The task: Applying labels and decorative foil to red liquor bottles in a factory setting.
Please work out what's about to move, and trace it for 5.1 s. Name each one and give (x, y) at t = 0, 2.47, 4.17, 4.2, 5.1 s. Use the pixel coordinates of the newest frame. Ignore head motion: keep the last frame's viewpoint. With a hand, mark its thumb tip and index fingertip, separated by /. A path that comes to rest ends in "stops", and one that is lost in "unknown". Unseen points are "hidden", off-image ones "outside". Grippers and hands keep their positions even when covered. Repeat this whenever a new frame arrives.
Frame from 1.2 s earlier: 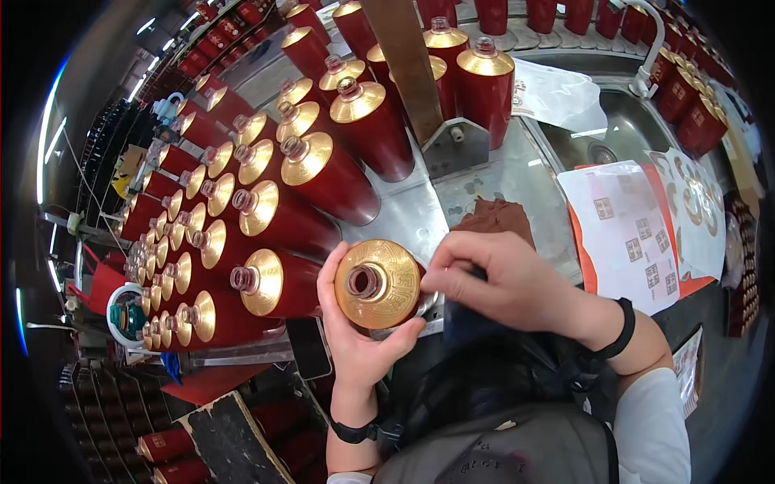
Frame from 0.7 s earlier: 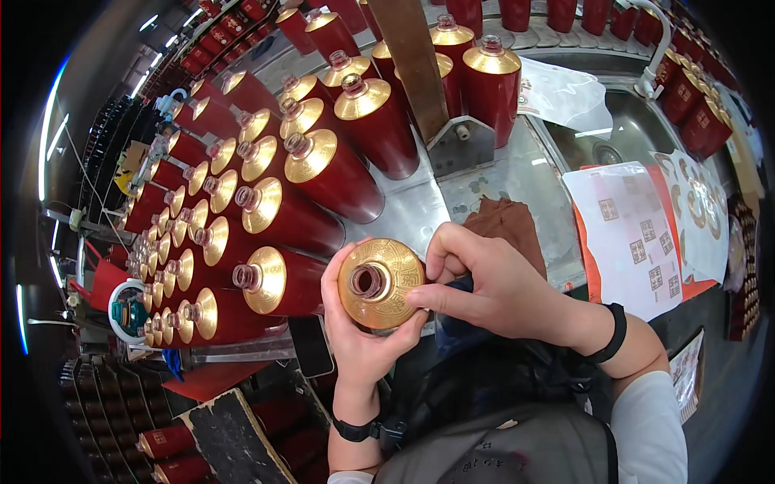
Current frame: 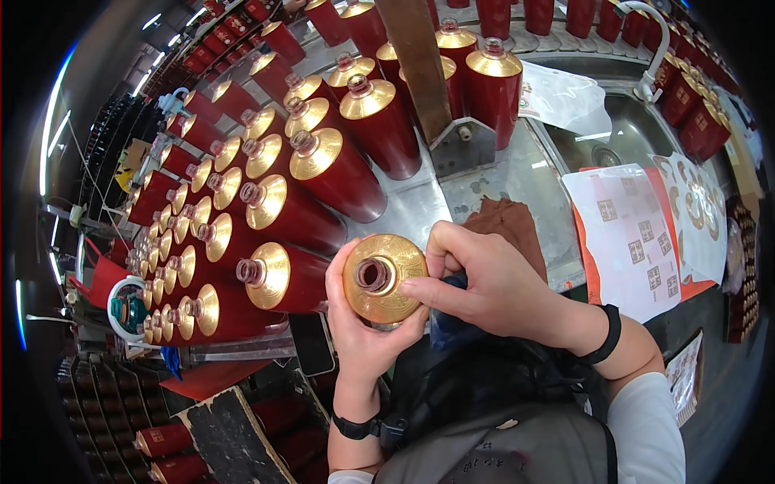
blue squeegee card: (451, 310) (655, 385) (580, 368) stops
left hand: (428, 304)/(354, 241) (514, 440)/(475, 423) (413, 373)/(414, 351) (413, 373)/(413, 351) (412, 364)/(415, 345)
right hand: (408, 293)/(444, 275) (663, 351)/(654, 358) (562, 341)/(569, 350) stops

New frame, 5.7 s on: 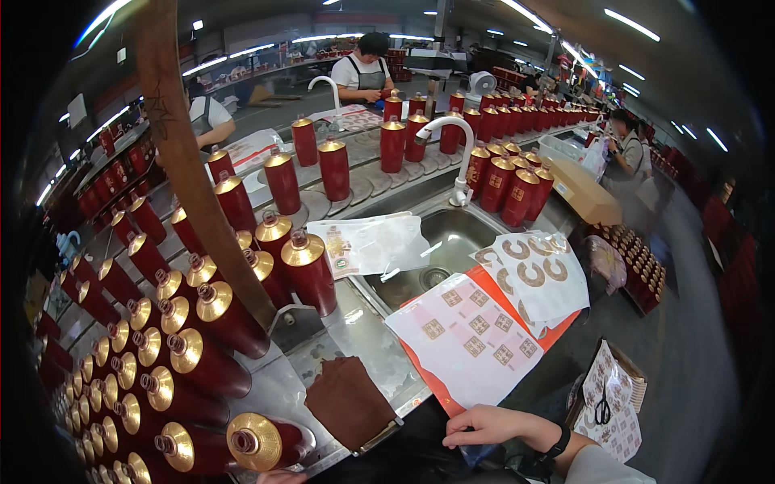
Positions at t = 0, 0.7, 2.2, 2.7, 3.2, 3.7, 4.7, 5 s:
red bottle with gold shoulder: (269, 442) (269, 442) (270, 433) (275, 430) (285, 427) (276, 427) (281, 427) (275, 426)
blue squeegee card: (477, 454) (498, 374) (321, 379) (293, 454) (305, 464) (320, 455) (302, 446) (317, 450)
left hand: outside/(306, 478) outside/(279, 476) (306, 455)/(224, 408) (317, 450)/(240, 409) (326, 436)/(242, 415) (319, 437)/(227, 419) (323, 426)/(239, 421) (313, 433)/(224, 419)
right hand: (446, 444)/(454, 447) (458, 357)/(463, 372) (296, 350)/(285, 351) (317, 454)/(281, 452) (318, 464)/(282, 460) (322, 456)/(292, 449) (309, 453)/(278, 441) (320, 450)/(290, 446)

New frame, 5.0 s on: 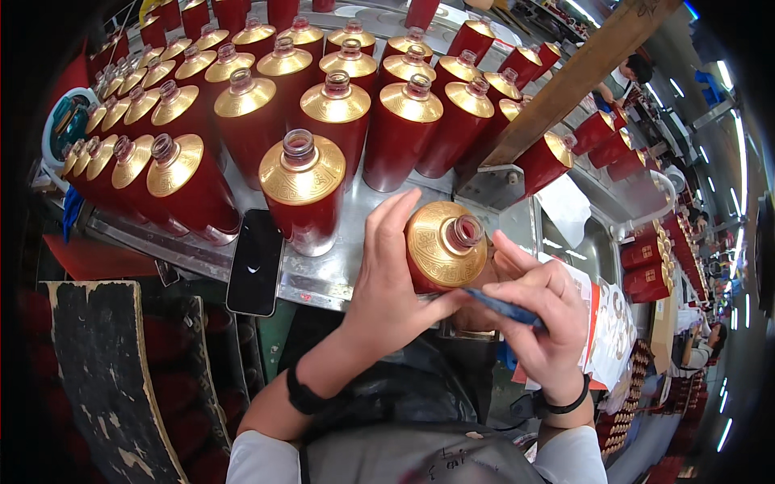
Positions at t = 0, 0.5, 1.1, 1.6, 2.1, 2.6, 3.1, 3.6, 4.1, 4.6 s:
blue squeegee card: (504, 307) (495, 308) (515, 292) (512, 291) (478, 299) (469, 306) (472, 295) (487, 293) (482, 309) (488, 321)
left hand: (462, 285)/(400, 194) (459, 294)/(431, 206) (445, 270)/(431, 204) (419, 247)/(426, 197) (475, 293)/(428, 213) (476, 283)/(421, 215) (462, 291)/(449, 203) (468, 286)/(436, 206) (466, 277)/(433, 205) (471, 286)/(423, 205)
right hand: (488, 309)/(486, 284) (473, 313)/(467, 283) (495, 301)/(502, 271) (491, 298)/(497, 269) (471, 308)/(470, 274) (474, 314)/(463, 282) (473, 311)/(465, 273) (480, 313)/(475, 269) (483, 316)/(467, 301) (488, 312)/(470, 295)

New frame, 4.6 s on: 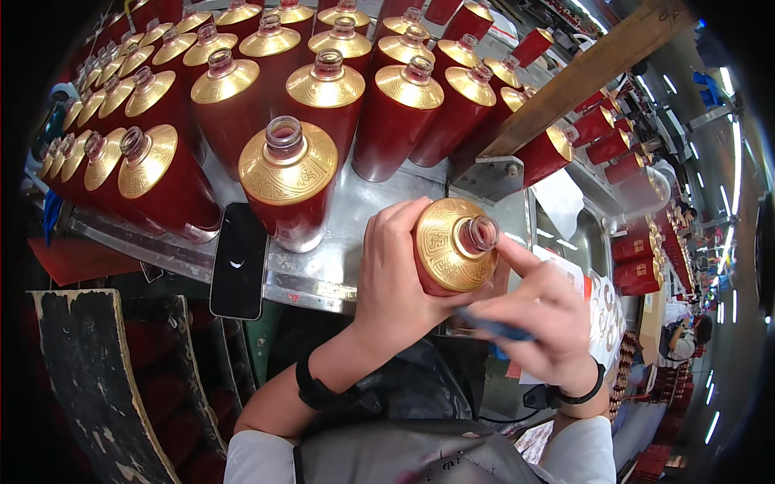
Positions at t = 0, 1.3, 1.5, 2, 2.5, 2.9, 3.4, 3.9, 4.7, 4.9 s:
blue squeegee card: (494, 327) (472, 301) (472, 298) (522, 312) (470, 312) (446, 340) (458, 334) (502, 317) (452, 329) (493, 299)
left hand: (473, 285)/(427, 200) (465, 281)/(424, 200) (468, 282)/(422, 199) (446, 292)/(419, 179) (458, 294)/(423, 199) (464, 284)/(408, 197) (457, 299)/(432, 195) (465, 296)/(425, 201) (460, 295)/(431, 196) (463, 295)/(425, 193)
right hand: (494, 316)/(477, 301) (472, 311)/(457, 287) (472, 321)/(455, 288) (490, 320)/(493, 290) (475, 327)/(462, 290) (462, 330)/(449, 303) (467, 327)/(457, 297) (473, 319)/(474, 288) (460, 329)/(449, 295) (467, 306)/(462, 272)

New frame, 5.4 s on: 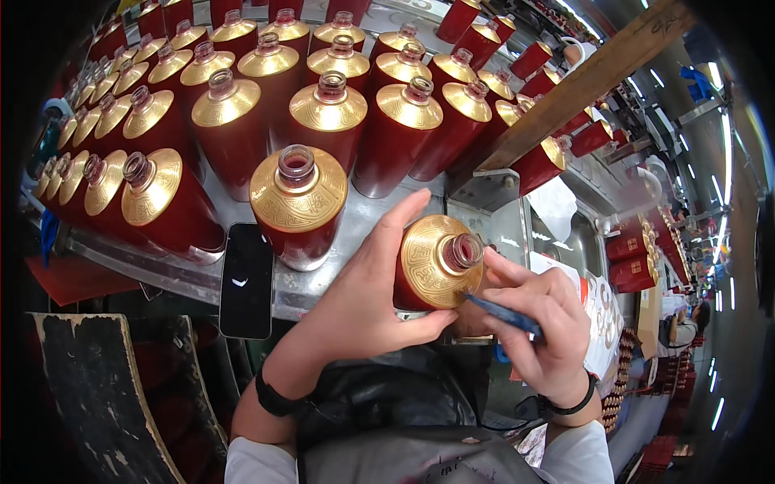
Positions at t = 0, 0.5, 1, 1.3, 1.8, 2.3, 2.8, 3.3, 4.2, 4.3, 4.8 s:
red bottle with gold shoulder: (436, 264) (444, 265) (438, 263) (442, 265) (443, 266) (448, 285) (440, 277) (424, 261) (459, 266) (462, 265) (465, 267)
blue squeegee card: (503, 313) (459, 344) (490, 310) (525, 295) (507, 227) (416, 231) (464, 206) (575, 278) (524, 176) (519, 174) (518, 179)
left hand: (446, 314)/(423, 203) (460, 309)/(419, 218) (462, 309)/(414, 218) (461, 304)/(416, 219) (458, 310)/(429, 214) (446, 326)/(432, 228) (446, 324)/(427, 225) (444, 296)/(409, 193) (465, 204)/(456, 197) (464, 209)/(454, 198) (470, 214)/(453, 201)
right hand: (484, 312)/(488, 288) (455, 341)/(454, 314) (466, 323)/(470, 294) (499, 301)/(499, 280) (491, 226)/(491, 228) (421, 242)/(422, 215) (448, 208)/(454, 206) (575, 269)/(575, 245) (521, 157)/(529, 152) (514, 153)/(525, 149) (514, 160)/(523, 162)

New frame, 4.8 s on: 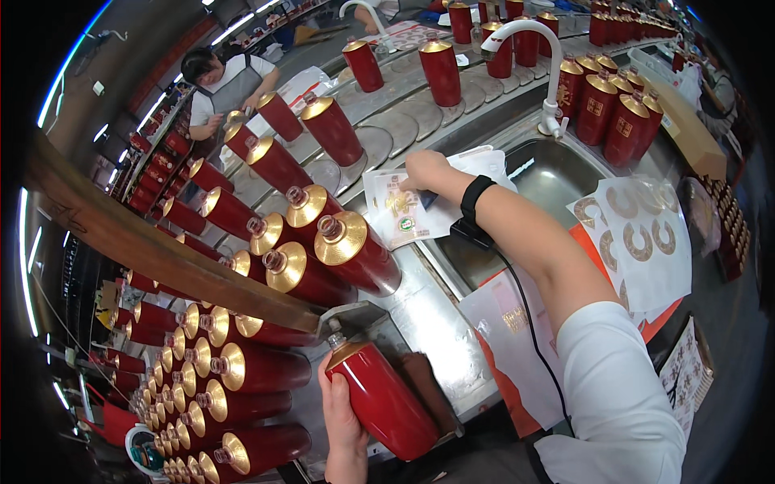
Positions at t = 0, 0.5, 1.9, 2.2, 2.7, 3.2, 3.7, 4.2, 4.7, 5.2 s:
red bottle with gold shoulder: (381, 398) (384, 401) (385, 379) (383, 378) (384, 381) (373, 386) (372, 396) (374, 385) (384, 384) (385, 379)
blue squeegee card: (427, 197) (422, 197) (559, 187) (559, 210) (538, 339) (470, 420) (509, 435) outside (414, 361) hidden
clear decal with gold character and green seal: (401, 203) (405, 217) (521, 202) (539, 195) (438, 355) (349, 437) (366, 467) outside (381, 392) (383, 381)
left hand: (335, 374)/(340, 351) (338, 376)/(339, 353) (351, 335)/(347, 325) (361, 369)/(323, 338) (421, 421)/(349, 384) (409, 444)/(334, 378) (401, 445)/(328, 380) (405, 436)/(334, 376) (415, 420)/(347, 368) (364, 385)/(334, 343)
right hand: (403, 191)/(416, 176) (397, 201)/(404, 184) (541, 180)/(540, 177) (528, 141)/(526, 134) (506, 293)/(477, 291) (425, 361)/(381, 364) (413, 378)/(394, 360) (360, 442)/(348, 428) (358, 356)/(357, 343) (412, 400)/(405, 342)

